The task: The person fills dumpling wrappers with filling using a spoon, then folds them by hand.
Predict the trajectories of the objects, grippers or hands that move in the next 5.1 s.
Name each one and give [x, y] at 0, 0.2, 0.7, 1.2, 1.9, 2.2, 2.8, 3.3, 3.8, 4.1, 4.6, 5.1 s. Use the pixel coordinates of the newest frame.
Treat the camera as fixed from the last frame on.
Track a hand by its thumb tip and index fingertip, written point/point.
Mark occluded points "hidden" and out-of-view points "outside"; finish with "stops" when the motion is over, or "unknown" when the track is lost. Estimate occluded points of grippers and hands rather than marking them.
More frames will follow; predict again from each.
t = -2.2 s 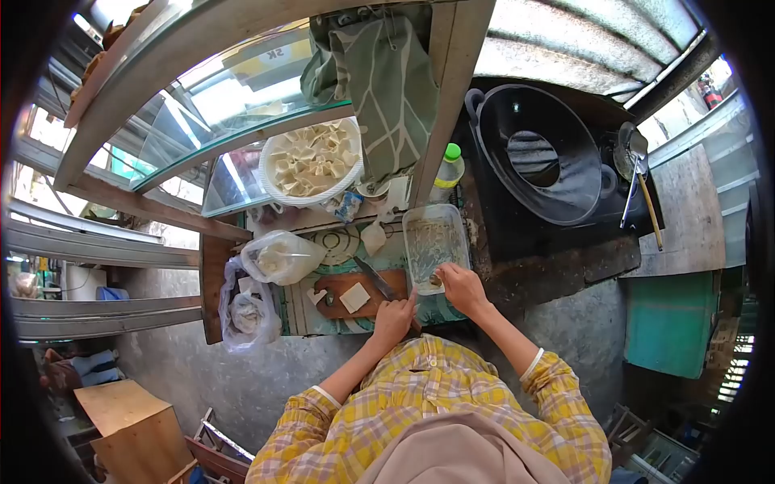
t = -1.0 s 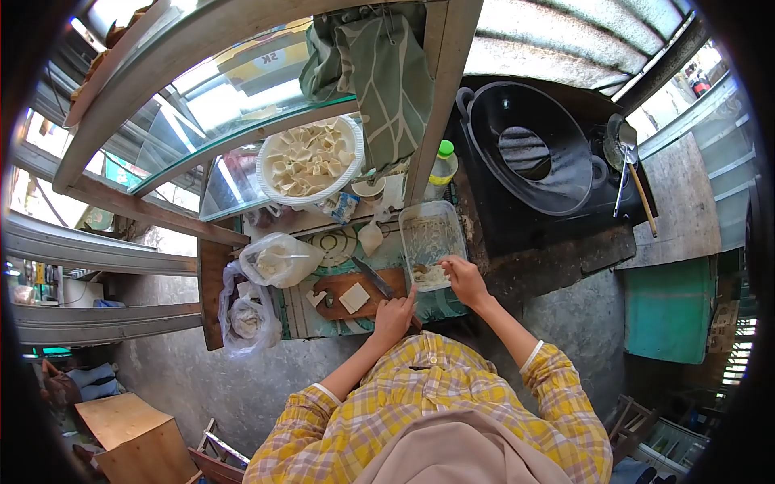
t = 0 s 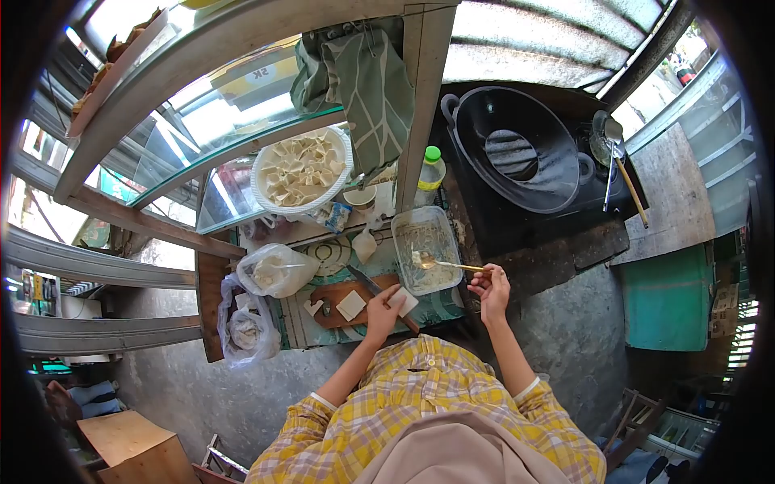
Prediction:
gold metal spoon: [455, 265] [458, 261] [473, 256] [478, 263] [442, 285] [433, 280] stops
square dumpling wrapper: [403, 301] [410, 275] [433, 256] [435, 261] [403, 251] [434, 263] [450, 268] [452, 265] [453, 268] [441, 271] [351, 277] [285, 263]
left hand: [404, 297]/[399, 286] [404, 271]/[411, 268] [418, 250]/[434, 246] [419, 253]/[433, 255] [388, 246]/[398, 240] [420, 258]/[429, 252] [438, 270]/[440, 260] [442, 270]/[447, 258] [445, 274]/[449, 262] [431, 277]/[433, 265] [348, 284]/[344, 274] [278, 272]/[279, 261]
right hand: [499, 267]/[485, 267] [513, 273]/[496, 271] [524, 267]/[519, 275] [530, 271]/[525, 280] [447, 295]/[445, 284] [439, 283]/[441, 260] [459, 270]/[452, 263] [458, 272]/[458, 265] [459, 273]/[461, 266] [442, 274]/[448, 267] [357, 280]/[359, 270] [288, 180]/[283, 161]

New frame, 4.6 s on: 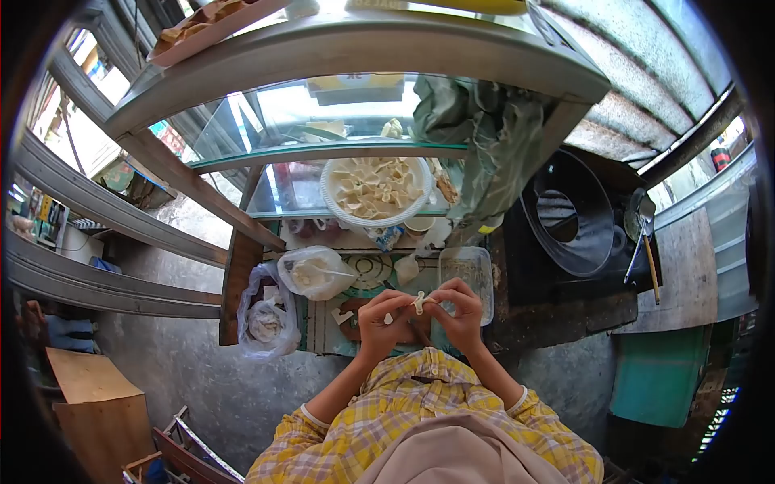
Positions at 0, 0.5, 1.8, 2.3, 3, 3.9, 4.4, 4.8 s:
square dumpling wrapper: [419, 302] [349, 273] [342, 259] [382, 277] [497, 318] [494, 330] [417, 293] [370, 196]
folded dumpling: hidden [369, 179] [529, 257] [556, 218] [558, 227] stops
left hand: [412, 308]/[412, 299] [340, 280]/[343, 270] [335, 269]/[335, 260] [374, 286]/[374, 276] [485, 320]/[488, 311] [483, 333]/[492, 324] [408, 312]/[403, 291] [368, 319]/[360, 307]
right hand: [425, 307]/[429, 298] [369, 193]/[367, 172] [540, 263]/[539, 260] [562, 218]/[566, 216] [507, 330]/[510, 316] [500, 337]/[503, 330] [431, 299]/[430, 291] [375, 193]/[377, 189]

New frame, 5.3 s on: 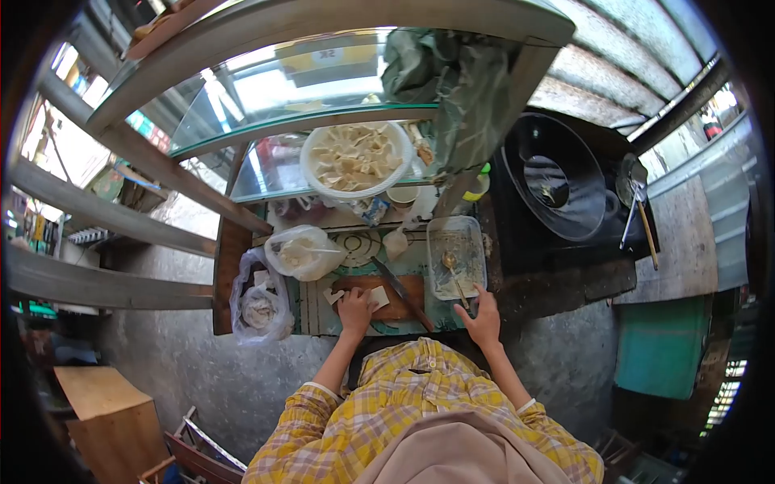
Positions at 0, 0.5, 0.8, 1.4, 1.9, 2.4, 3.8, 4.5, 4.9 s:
gold metal spoon: [458, 284] [466, 261] [474, 269] [461, 282] [462, 281] [453, 287] [512, 266] stops
square dumpling wrapper: [378, 296] [378, 296] [379, 298] hidden hidden hidden [468, 263] [484, 261] [479, 262]
left hand: [376, 305]/[370, 292] [376, 304]/[370, 295] [375, 300]/[369, 296] [428, 315]/[439, 299] [424, 312]/[440, 294] [427, 312]/[439, 295] [461, 259]/[465, 256] [468, 259]/[481, 254] [462, 259]/[473, 253]
right hand: [462, 304]/[476, 286] [473, 263]/[472, 263] [486, 262]/[484, 263] [470, 276]/[469, 277] [473, 271]/[471, 275] [466, 286]/[463, 283] [564, 283]/[549, 283] [552, 286]/[547, 292] [555, 289]/[548, 295]

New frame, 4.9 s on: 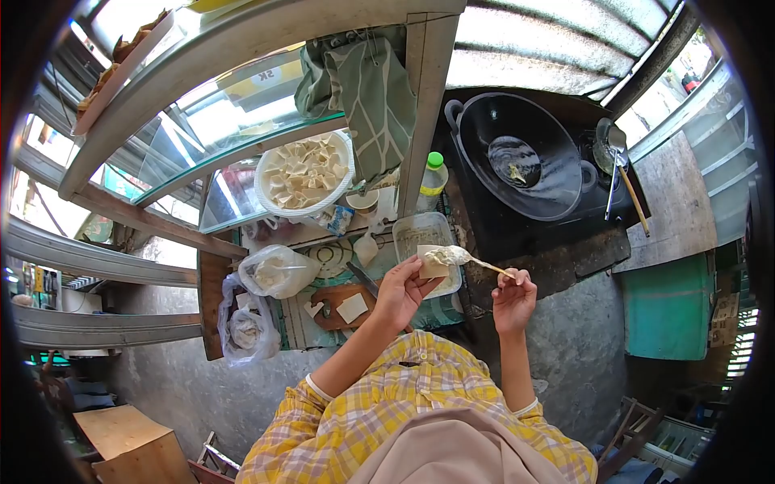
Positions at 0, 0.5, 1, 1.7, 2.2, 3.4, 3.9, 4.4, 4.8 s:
square dumpling wrapper: [434, 261] [427, 262] [426, 262] [437, 270] [445, 282] [454, 268] [457, 261] [456, 266] [455, 274]
left hand: [416, 261]/[429, 253] [414, 263]/[426, 255] [414, 263]/[425, 256] [423, 267]/[435, 258] [433, 277]/[438, 271] [441, 277]/[447, 266] [441, 269]/[446, 259] [446, 275]/[448, 263] [448, 279]/[450, 266]
right hand: [526, 278]/[519, 285] [529, 279]/[515, 282] [532, 275]/[509, 270] [452, 285]/[453, 268] [453, 288]/[448, 274] [463, 276]/[464, 271] [462, 271]/[485, 264] [464, 271]/[496, 262] [460, 276]/[493, 271]

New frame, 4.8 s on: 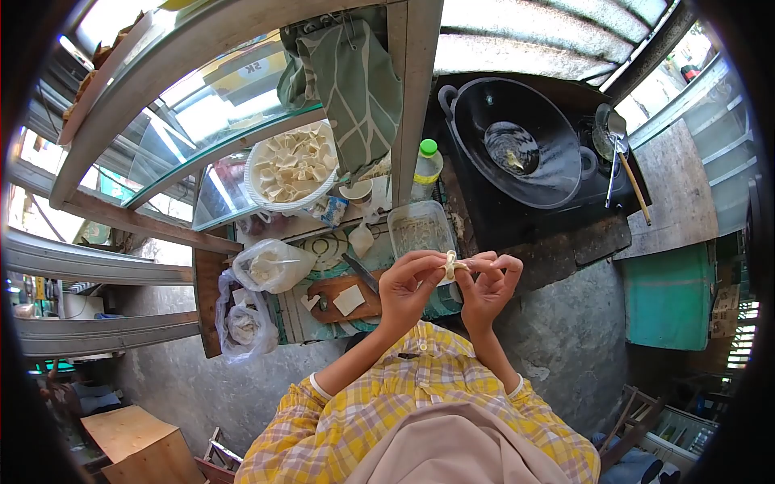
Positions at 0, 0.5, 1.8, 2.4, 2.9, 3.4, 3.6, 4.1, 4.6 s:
square dumpling wrapper: [451, 266] [452, 269] [521, 140] stops
square dumpling wrapper: hidden [355, 296] [347, 297] [351, 296] hidden hidden hidden hidden [410, 317]
left hand: [443, 272]/[444, 259] [445, 271]/[448, 259] [346, 289]/[340, 281] [352, 309]/[343, 296] [388, 314]/[387, 309] [406, 322]/[402, 320] stops
right hand: [455, 269]/[489, 263] [459, 271]/[490, 263] [488, 241]/[489, 232] [450, 273]/[452, 266] [441, 274]/[441, 274] [435, 265]/[436, 269] [432, 258]/[432, 265] [432, 275]/[431, 273] [436, 274]/[435, 279]

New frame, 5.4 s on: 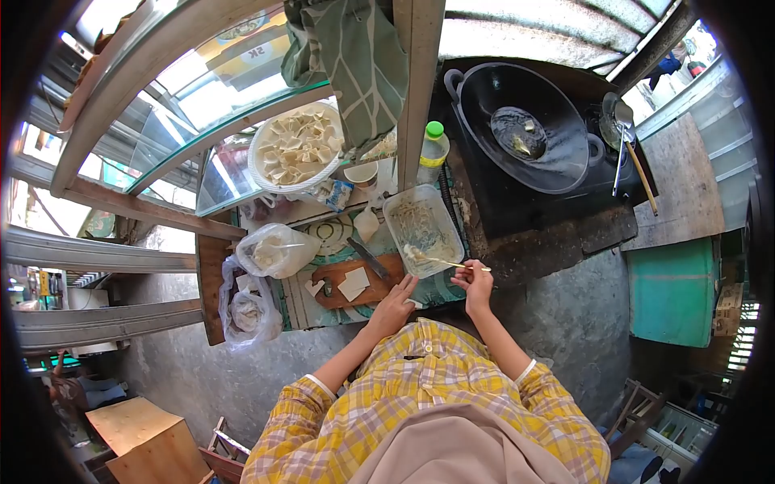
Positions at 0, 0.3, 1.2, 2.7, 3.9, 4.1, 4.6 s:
gold metal spoon: [448, 263] [446, 256] [444, 256] [458, 241] [469, 234] [472, 235] [457, 256]
square dumpling wrapper: [415, 304] hidden hidden [407, 255] [424, 229] [423, 230] [411, 238]
left hand: [414, 311]/[410, 308] [414, 309]/[408, 307] [413, 307]/[406, 306] [399, 254]/[404, 248] [408, 231]/[424, 227] [407, 233]/[421, 228] [399, 240]/[410, 233]
right hand: [477, 259]/[464, 264] [469, 262]/[460, 263] [456, 261]/[453, 261] [510, 247]/[492, 246] [517, 255]/[508, 260] [521, 257]/[512, 261] [494, 281]/[482, 275]

